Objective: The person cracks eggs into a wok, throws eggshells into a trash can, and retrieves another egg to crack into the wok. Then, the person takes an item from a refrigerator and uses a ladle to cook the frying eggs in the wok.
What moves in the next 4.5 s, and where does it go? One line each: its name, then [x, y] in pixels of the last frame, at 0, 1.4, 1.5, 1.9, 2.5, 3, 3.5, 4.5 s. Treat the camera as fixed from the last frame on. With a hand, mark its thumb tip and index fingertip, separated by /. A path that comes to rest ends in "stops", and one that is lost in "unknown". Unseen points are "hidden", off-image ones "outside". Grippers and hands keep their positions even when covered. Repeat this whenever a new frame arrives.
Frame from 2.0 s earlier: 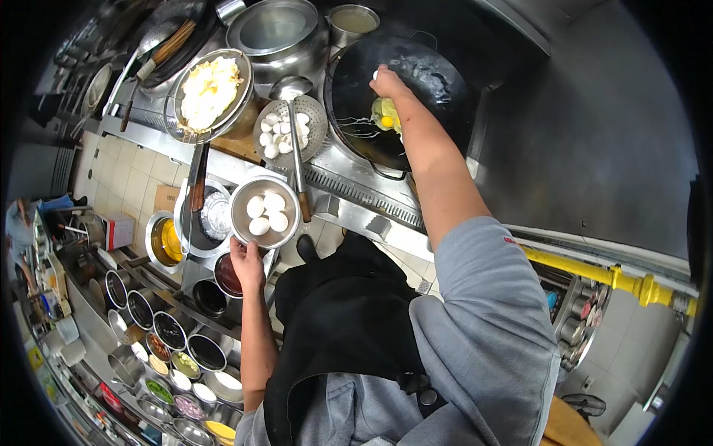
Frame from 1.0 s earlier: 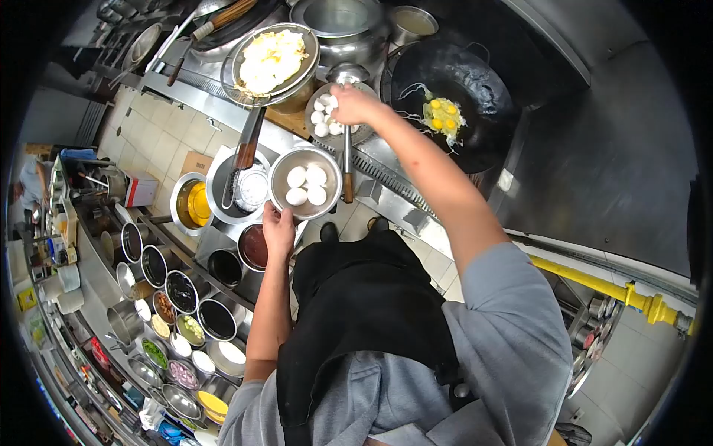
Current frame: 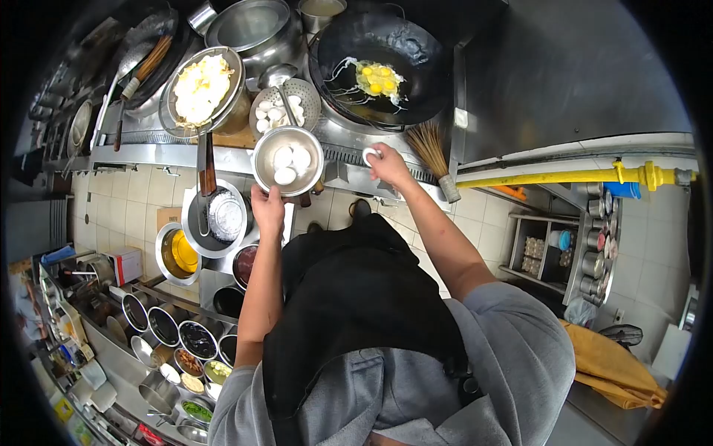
small steel bowl: [287, 161] [279, 166] [278, 166] [278, 173] [273, 178] [265, 186] [278, 170] [283, 168]
white egg: [370, 156] [406, 101] [416, 81] [411, 65] [396, 29] [265, 107] hidden hidden
white egg: [301, 159] [293, 165] [292, 165] [293, 170] [288, 174] [279, 185] [292, 167] [380, 146]
white egg: [283, 157] [269, 165] [269, 166] [269, 175] [268, 179] [263, 185] [277, 168] [295, 173]
white egg: [285, 175] [279, 181] [279, 182] [281, 187] [277, 192] [268, 202] [280, 185] [283, 181]
left hand: [275, 186]/[273, 184] [269, 195]/[265, 189] [269, 196]/[265, 191] [272, 202]/[268, 199] [268, 207]/[263, 201] [260, 215]/[256, 212] [270, 196]/[267, 195] [272, 196]/[269, 190]
right hand: [366, 157]/[368, 151] [404, 107]/[395, 101] [408, 88]/[412, 79] [406, 70]/[417, 63] [391, 34]/[400, 24] [264, 117]/[261, 103] [297, 181]/[294, 163] [387, 138]/[370, 140]

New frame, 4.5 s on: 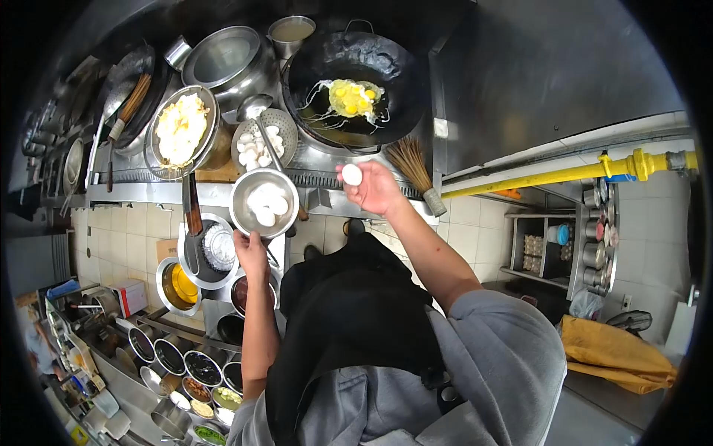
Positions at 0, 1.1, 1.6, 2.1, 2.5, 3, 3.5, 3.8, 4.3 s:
small steel bowl: [264, 203] [258, 218] [254, 219] [248, 220] [265, 204] [297, 193] [297, 179] [270, 181] [289, 213]
white egg: [352, 174] [345, 62] [333, 37] [242, 138] hidden hidden hidden hidden hidden
white egg: [278, 205] [273, 237] [274, 229] [270, 219] [277, 200] [314, 188] [307, 248] stops
white egg: [265, 216] [264, 229] [261, 231] [252, 233] [265, 220] [300, 207] [308, 185] [258, 187] [283, 221]
left hand: [256, 231]/[253, 226] [260, 248]/[253, 243] [257, 249]/[253, 244] [247, 248]/[243, 245] [257, 231]/[255, 227] [278, 220]/[277, 212] [287, 201]/[284, 201] [261, 205]/[260, 198] [284, 236]/[275, 232]
right hand: [358, 166]/[342, 169] [342, 67]/[348, 57] [329, 43]/[337, 31] [245, 141]/[237, 123] [277, 223]/[266, 213] [313, 187]/[308, 183] [361, 183]/[352, 194] [353, 201]/[347, 208] [310, 221]/[302, 213]

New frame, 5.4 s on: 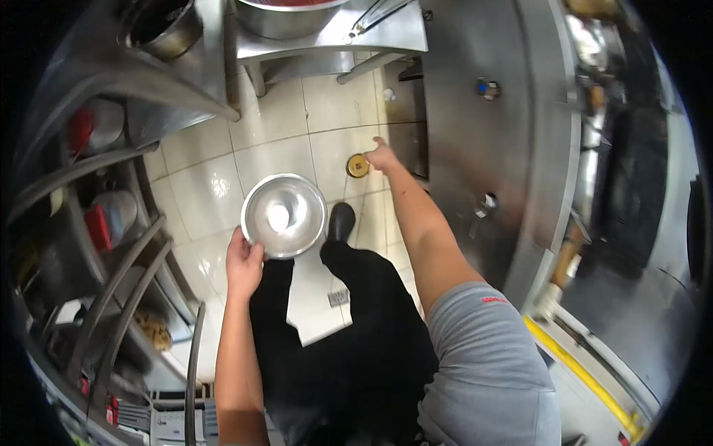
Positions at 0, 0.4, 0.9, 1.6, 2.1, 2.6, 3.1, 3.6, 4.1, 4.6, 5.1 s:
small steel bowl: [284, 215] [267, 167] [298, 178] [355, 362] [399, 420] [459, 432] [519, 406] [534, 390] [536, 393] [519, 426] outside
white egg: [389, 95] [389, 95] [390, 120] [464, 440] [350, 441] hidden hidden hidden hidden hidden hidden
white egg: [278, 217] [268, 174] [301, 184] [353, 363] [395, 420] [456, 434] [527, 399] [532, 389] [535, 393] [520, 425] hidden
left hand: [260, 242]/[255, 223] [248, 184]/[243, 172] [277, 192]/[273, 179] [338, 382]/[341, 366] [391, 434]/[394, 426] [454, 443]/[459, 436] [515, 417]/[520, 408] [530, 405]/[534, 396] [530, 408]/[533, 398] [503, 442]/[505, 434] outside
right hand: [362, 155]/[373, 138] [378, 98]/[385, 85] [385, 113]/[388, 111] [436, 396]/[438, 395] [329, 424]/[332, 425] [419, 445]/[419, 444] [544, 360]/[543, 357] [558, 346]/[560, 344] [543, 343]/[541, 341] [525, 375]/[530, 367] outside/[518, 443]

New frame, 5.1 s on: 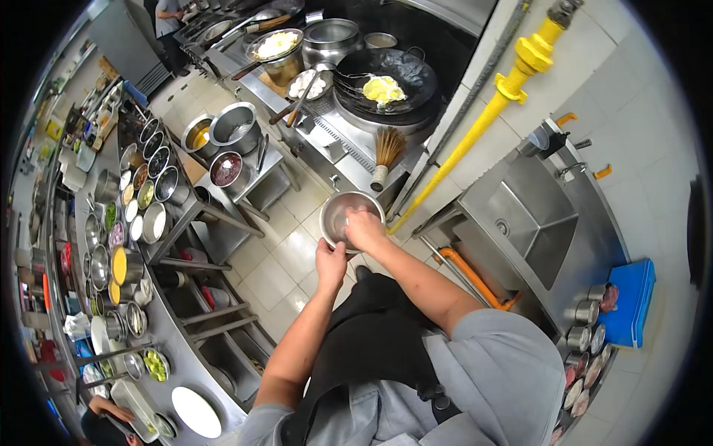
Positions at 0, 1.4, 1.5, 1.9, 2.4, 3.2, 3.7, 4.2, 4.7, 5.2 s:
small steel bowl: [351, 220] [259, 125] [260, 120] [263, 122] [267, 124] [265, 130] [275, 126] [346, 178] [372, 297] [359, 327]
white egg: hidden [348, 69] [373, 62] [405, 75] [404, 77] [402, 68] [400, 59] [366, 175] outside hidden
left hand: [341, 243]/[339, 237] [240, 131]/[244, 128] [241, 127]/[245, 123] [247, 128]/[249, 124] [255, 129]/[255, 126] [252, 136]/[253, 134] [259, 136]/[260, 132] [322, 181]/[331, 176] [348, 292]/[359, 286] [338, 326]/[342, 319]
right hand: [345, 228]/[350, 213] [339, 70]/[345, 68] [364, 62]/[368, 63] [397, 76]/[412, 74] [400, 80]/[409, 76] [397, 70]/[408, 67] [401, 53]/[402, 52] [373, 169]/[364, 162] outside [437, 367]/[436, 370]

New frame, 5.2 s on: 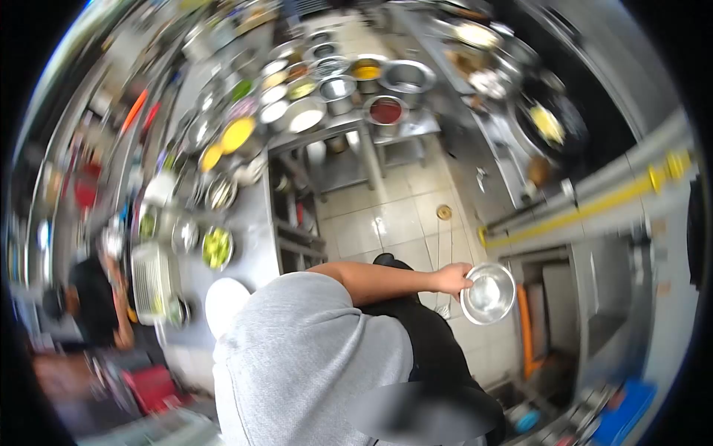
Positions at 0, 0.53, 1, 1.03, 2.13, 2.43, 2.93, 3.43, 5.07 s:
small steel bowl: [487, 293] [259, 249] [179, 239] [178, 237] [180, 245] stops
left hand: [470, 284]/[471, 281] [263, 273]/[262, 271] [190, 248]/[187, 252] [190, 246]/[186, 249] [243, 415]/[252, 419] [201, 400]/[201, 399] [170, 390]/[172, 391] [148, 372]/[149, 374] unknown
right hand: [477, 373]/[472, 377] [482, 281]/[482, 283] [412, 306]/[415, 308] [411, 310]/[414, 311] [315, 363]/[330, 356] [256, 370]/[266, 363] [169, 354]/[173, 352] [135, 313]/[140, 312] unknown

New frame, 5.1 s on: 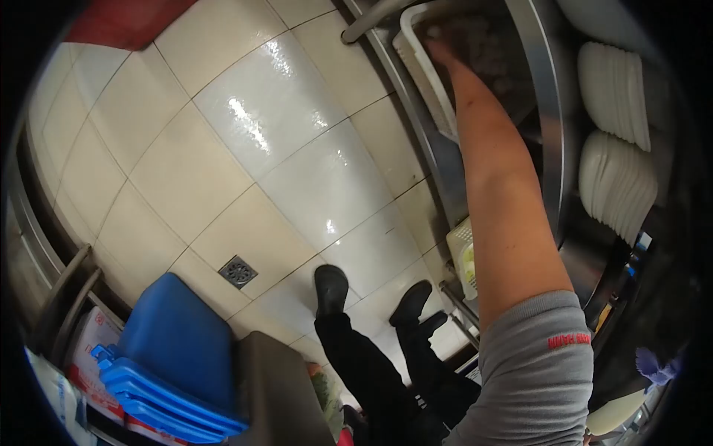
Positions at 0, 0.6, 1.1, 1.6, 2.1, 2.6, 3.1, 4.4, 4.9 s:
white egg: hidden hidden outside outside outside [515, 427] [585, 356] [660, 187] [661, 178]

